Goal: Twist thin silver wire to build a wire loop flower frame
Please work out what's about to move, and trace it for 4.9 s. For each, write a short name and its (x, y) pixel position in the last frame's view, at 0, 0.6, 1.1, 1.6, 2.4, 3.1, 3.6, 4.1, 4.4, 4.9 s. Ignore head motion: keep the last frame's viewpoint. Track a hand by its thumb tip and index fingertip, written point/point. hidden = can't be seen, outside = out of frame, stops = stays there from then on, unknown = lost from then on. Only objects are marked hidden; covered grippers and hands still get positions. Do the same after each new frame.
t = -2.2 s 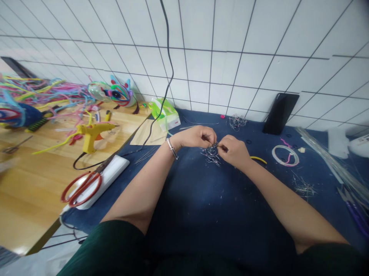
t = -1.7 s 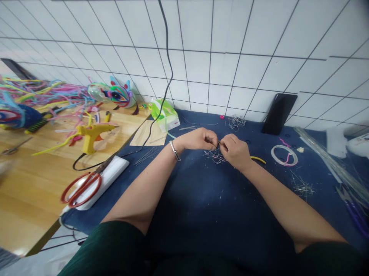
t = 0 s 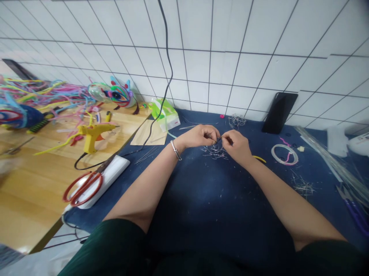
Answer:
silver wire loop flower frame: (214, 150) (210, 149) (212, 150) (219, 148) (225, 149) (226, 145) (223, 144) (224, 146) (225, 146) (225, 143)
left hand: (212, 142)/(214, 143) (210, 139)/(208, 142) (218, 137)/(214, 142) (222, 141)/(220, 141) (223, 146)/(223, 147) (224, 148)/(222, 148) (222, 142)/(217, 141) (224, 147)/(220, 146) (224, 148)/(220, 146) (222, 145)/(219, 142)
right hand: (226, 140)/(222, 140) (224, 143)/(222, 143) (226, 143)/(224, 144) (227, 142)/(225, 143) (231, 144)/(228, 146) (227, 147)/(222, 148) (231, 145)/(226, 147) (227, 147)/(222, 146) (226, 147)/(224, 149) (229, 148)/(225, 149)

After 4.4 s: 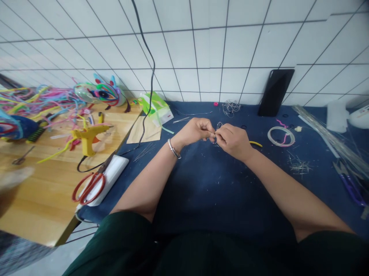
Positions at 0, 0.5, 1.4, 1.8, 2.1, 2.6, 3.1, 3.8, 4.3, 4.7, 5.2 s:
silver wire loop flower frame: (217, 134) (217, 131) (214, 137) (214, 139) (214, 137) (208, 128) (208, 138) (209, 137) (213, 134) (208, 144) (209, 146)
left hand: (217, 136)/(213, 134) (214, 133)/(211, 131) (212, 127)/(212, 130) (214, 127)/(214, 130) (215, 128)/(215, 130) (202, 121)/(201, 122) (209, 123)/(206, 129) (215, 130)/(214, 130) (213, 130)/(215, 132) (208, 140)/(210, 143) (211, 143)/(209, 144)
right hand: (219, 135)/(218, 137) (222, 135)/(218, 137) (219, 132)/(220, 122) (221, 128)/(217, 129) (222, 130)/(218, 131) (230, 130)/(226, 130) (225, 135)/(222, 136) (225, 130)/(222, 132) (224, 128)/(218, 129) (216, 139)/(210, 138) (220, 136)/(218, 140)

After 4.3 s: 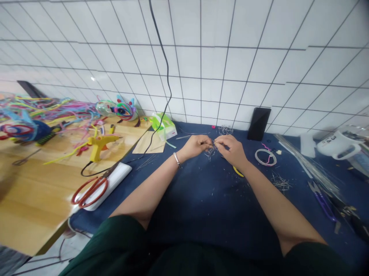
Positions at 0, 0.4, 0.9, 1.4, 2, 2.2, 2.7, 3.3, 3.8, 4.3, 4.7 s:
silver wire loop flower frame: (210, 150) (206, 158) (206, 160) (199, 150) (205, 157) (205, 157) (204, 159) (206, 159) (202, 163) stops
left hand: (210, 147)/(211, 149) (206, 154)/(207, 157) (208, 157)/(206, 158) (200, 147)/(195, 146) (204, 156)/(203, 154) (203, 155)/(202, 154) (203, 155)/(200, 153) (206, 153)/(203, 155) (205, 152)/(201, 152) (203, 151)/(200, 150) (205, 153)/(202, 155)
right hand: (218, 146)/(214, 147) (212, 154)/(207, 153) (215, 152)/(213, 155) (219, 154)/(217, 156) (212, 155)/(208, 152) (211, 154)/(207, 150) (210, 153)/(205, 152) (210, 153)/(207, 154) (212, 156)/(211, 158) (209, 152)/(205, 153) (209, 154)/(207, 156)

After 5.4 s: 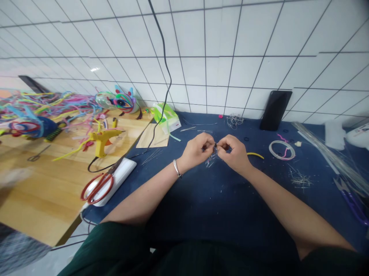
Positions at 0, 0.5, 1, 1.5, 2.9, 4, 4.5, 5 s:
left hand: (210, 147)/(212, 146) (213, 146)/(211, 144) (211, 149)/(213, 146) (210, 151)/(214, 149) (216, 149)/(215, 146) (215, 146)/(214, 147) (208, 139)/(206, 140) (215, 145)/(210, 144)

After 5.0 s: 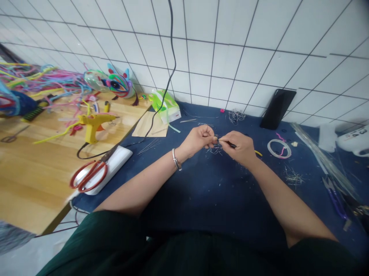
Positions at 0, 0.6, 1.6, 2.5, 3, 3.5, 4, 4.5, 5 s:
silver wire loop flower frame: (214, 146) (219, 135) (222, 158) (219, 139) (222, 147) (218, 149) (216, 153) (219, 169) (216, 169)
left hand: (219, 138)/(214, 138) (215, 140)/(219, 143) (218, 154)/(217, 160) (215, 137)/(209, 134) (220, 145)/(215, 143) (214, 143)/(212, 144) (214, 146)/(215, 146) (224, 156)/(225, 154) (223, 142)/(223, 142)
right hand: (224, 142)/(219, 143) (221, 148)/(218, 147) (225, 153)/(225, 158) (226, 151)/(225, 153) (225, 143)/(220, 141) (220, 145)/(218, 146) (222, 148)/(215, 143) (232, 152)/(230, 153) (227, 156)/(228, 154)

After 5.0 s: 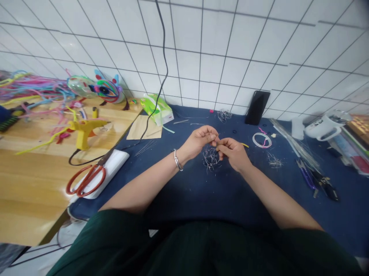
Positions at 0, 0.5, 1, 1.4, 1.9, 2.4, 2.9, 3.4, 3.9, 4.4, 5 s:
left hand: (215, 135)/(215, 135) (216, 152)/(216, 152) (215, 152)/(217, 152) (218, 151)/(220, 152) (216, 151)/(216, 153) (217, 152)/(217, 152) (217, 152)/(216, 152) (217, 152)/(221, 153) (217, 148)/(218, 148) (218, 146)/(216, 145) (216, 148)/(218, 148)

